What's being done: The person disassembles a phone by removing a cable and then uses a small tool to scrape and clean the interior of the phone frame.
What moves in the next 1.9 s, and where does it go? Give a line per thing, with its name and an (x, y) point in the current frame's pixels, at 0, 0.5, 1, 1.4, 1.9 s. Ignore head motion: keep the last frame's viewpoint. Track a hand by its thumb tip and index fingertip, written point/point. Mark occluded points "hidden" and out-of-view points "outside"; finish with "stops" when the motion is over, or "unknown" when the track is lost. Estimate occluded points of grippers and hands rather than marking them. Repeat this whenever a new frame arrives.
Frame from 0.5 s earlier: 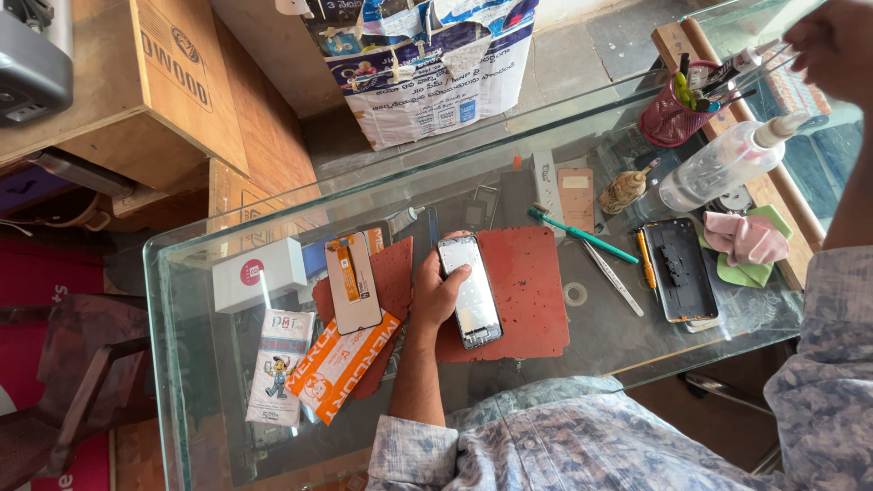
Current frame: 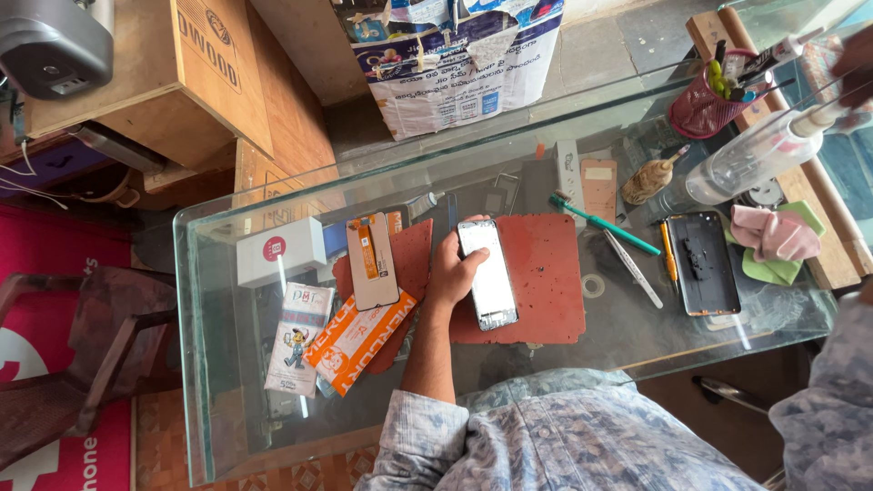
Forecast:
metal tweezers: (823, 98) (525, 280) (525, 280) (525, 280) (520, 268)
right hand: (798, 123)/(790, 98) (557, 219)/(565, 221) (547, 295)/(567, 241) (568, 278)/(570, 241) (517, 275)/(529, 267)

